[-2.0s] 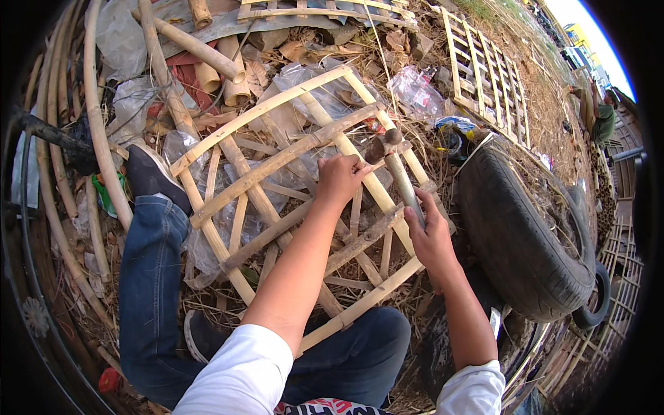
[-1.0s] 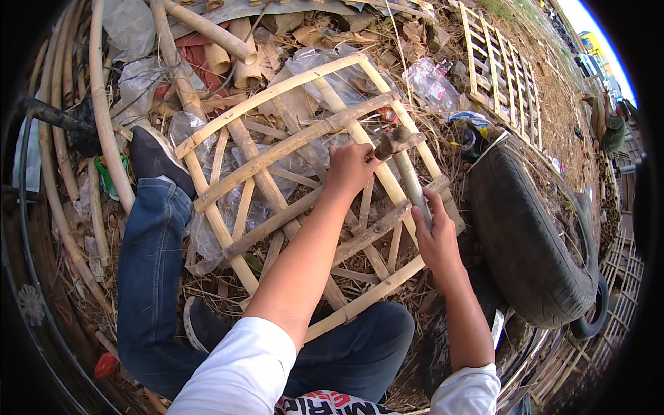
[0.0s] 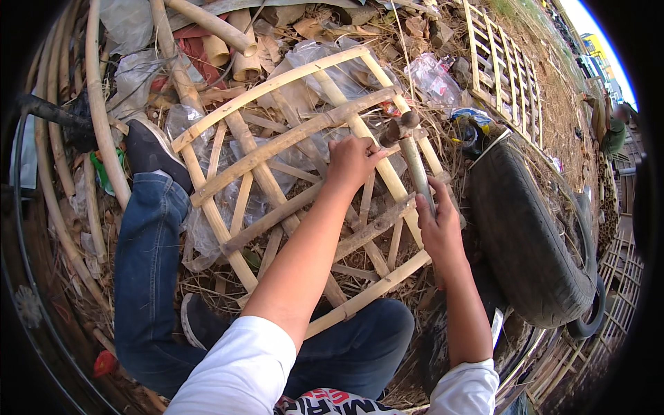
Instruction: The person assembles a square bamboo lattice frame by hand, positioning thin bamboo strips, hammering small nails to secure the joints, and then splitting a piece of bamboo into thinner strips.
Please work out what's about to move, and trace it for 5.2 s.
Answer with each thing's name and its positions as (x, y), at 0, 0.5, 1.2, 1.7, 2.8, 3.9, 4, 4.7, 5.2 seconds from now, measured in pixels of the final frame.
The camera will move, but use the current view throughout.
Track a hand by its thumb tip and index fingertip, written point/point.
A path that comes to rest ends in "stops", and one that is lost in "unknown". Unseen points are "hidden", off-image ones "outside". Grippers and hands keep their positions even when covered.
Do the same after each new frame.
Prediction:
ball-peen hammer: (418, 172) (426, 172) (423, 173) (422, 181) (418, 171) (414, 175) (416, 173) (439, 167) (429, 168)
left hand: (384, 154)/(374, 153) (385, 155)/(374, 155) (386, 156)/(373, 154) (378, 166)/(374, 138) stops
right hand: (420, 198)/(428, 182) (427, 200)/(435, 182) (424, 199)/(431, 185) (421, 207)/(430, 191) (420, 200)/(430, 182) (416, 200)/(424, 188) (418, 199)/(425, 189) (434, 194)/(441, 179) (428, 198)/(434, 186)

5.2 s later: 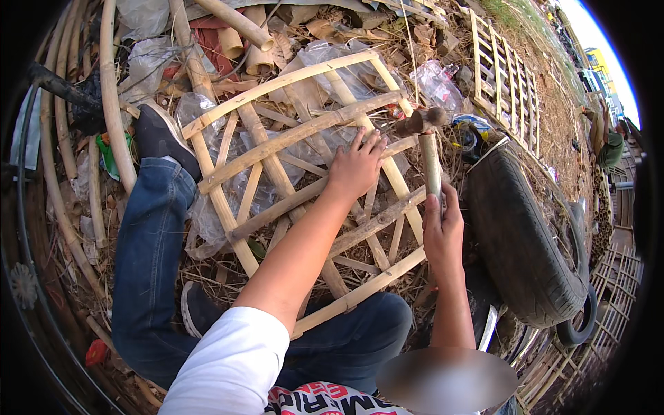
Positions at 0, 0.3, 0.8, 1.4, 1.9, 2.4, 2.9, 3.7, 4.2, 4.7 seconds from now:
ball-peen hammer: (433, 168) (421, 174) (419, 175) (423, 173) (420, 185) (425, 190) (436, 209) (442, 216) (438, 204) (418, 178)
left hand: (381, 160)/(380, 140) (387, 167)/(381, 137) (386, 166)/(368, 127) (385, 184)/(360, 150) (376, 179)/(357, 151) (372, 178)/(360, 145) (384, 170)/(380, 137) (386, 170)/(381, 139) (379, 197)/(352, 152) (383, 197)/(353, 156)
right hand: (431, 196)/(436, 186) (421, 197)/(428, 188) (420, 195)/(426, 187) (423, 194)/(429, 185) (421, 207)/(427, 199) (421, 212)/(427, 203) (428, 231)/(431, 222) (438, 235)/(436, 228) (435, 224)/(435, 215) (417, 199)/(424, 189)

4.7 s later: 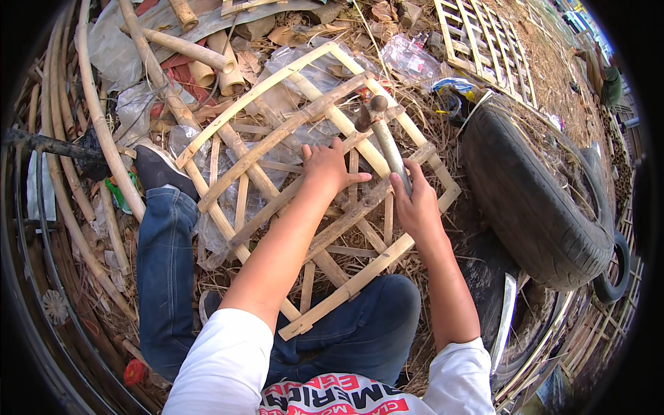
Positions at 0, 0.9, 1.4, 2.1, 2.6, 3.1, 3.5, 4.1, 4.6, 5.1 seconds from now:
ball-peen hammer: (392, 154) (386, 151) (393, 143) (390, 149) (382, 149) (388, 143) (387, 157) (402, 126) (389, 153) (399, 140)
right hand: (394, 174)/(404, 162) (388, 171)/(400, 157) (398, 166)/(407, 149) (396, 170)/(407, 158) (387, 170)/(398, 155) (392, 166)/(402, 151) (389, 175)/(401, 159) (404, 153)/(412, 137) (392, 172)/(402, 161) (399, 165)/(411, 148)

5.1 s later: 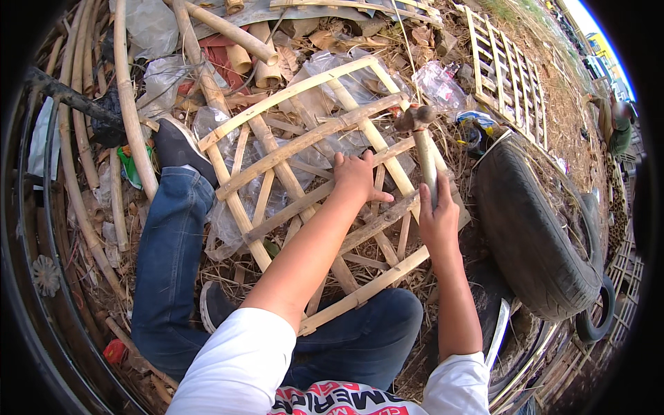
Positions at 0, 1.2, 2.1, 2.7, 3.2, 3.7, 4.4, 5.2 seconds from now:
ball-peen hammer: (426, 163) (402, 170) (402, 177) (416, 174) (451, 151) (425, 162) (406, 171) (419, 175)
right hand: (424, 186)/(435, 171) (406, 193)/(416, 188) (406, 199)/(414, 193) (416, 192)/(425, 188) (447, 177)/(446, 176) (426, 180)/(431, 181) (409, 193)/(418, 190) (419, 193)/(425, 193)

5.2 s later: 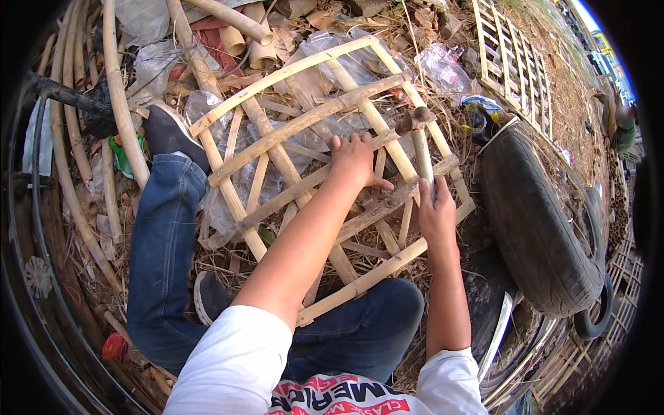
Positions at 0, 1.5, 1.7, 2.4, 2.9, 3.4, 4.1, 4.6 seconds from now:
ball-peen hammer: (423, 160) (418, 164) (418, 159) (417, 156) (425, 155) (436, 148) (432, 151) (417, 161)
right hand: (424, 179)/(430, 179) (416, 184)/(425, 184) (421, 180)/(427, 182) (415, 177)/(422, 178) (418, 180)/(428, 176) (436, 174)/(444, 171) (431, 174)/(437, 174) (413, 182)/(423, 179)

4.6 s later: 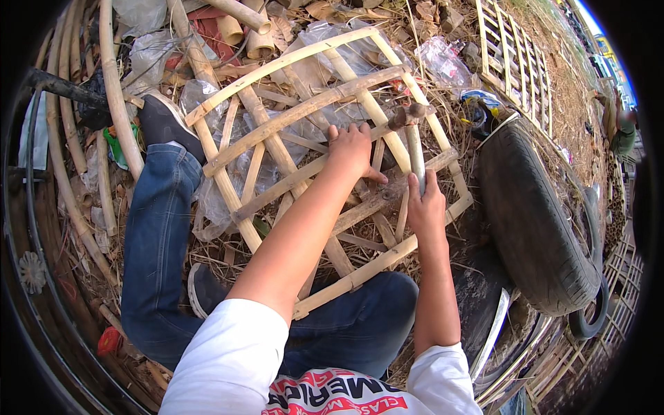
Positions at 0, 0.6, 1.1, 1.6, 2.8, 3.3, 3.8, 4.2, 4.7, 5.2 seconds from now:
ball-peen hammer: (416, 155) (409, 149) (425, 143) (425, 149) (444, 143) (419, 152) (452, 278) (419, 310) (417, 310) hidden
left hand: (382, 184)/(358, 134) (384, 185)/(359, 132) (380, 187)/(357, 135) (380, 185)/(356, 135) (378, 186)/(355, 136) (380, 185)/(359, 134) (378, 187)/(353, 124) (244, 247)/(204, 211) (241, 215)/(250, 216) (230, 201)/(238, 194)
right hand: (412, 176)/(422, 173) (406, 170)/(416, 169) (417, 170)/(427, 166) (412, 175)/(423, 171) (431, 169)/(440, 169) (413, 170)/(425, 171) (443, 296)/(443, 296) (416, 316)/(411, 315) (407, 320)/(421, 314) (404, 325)/(431, 314)

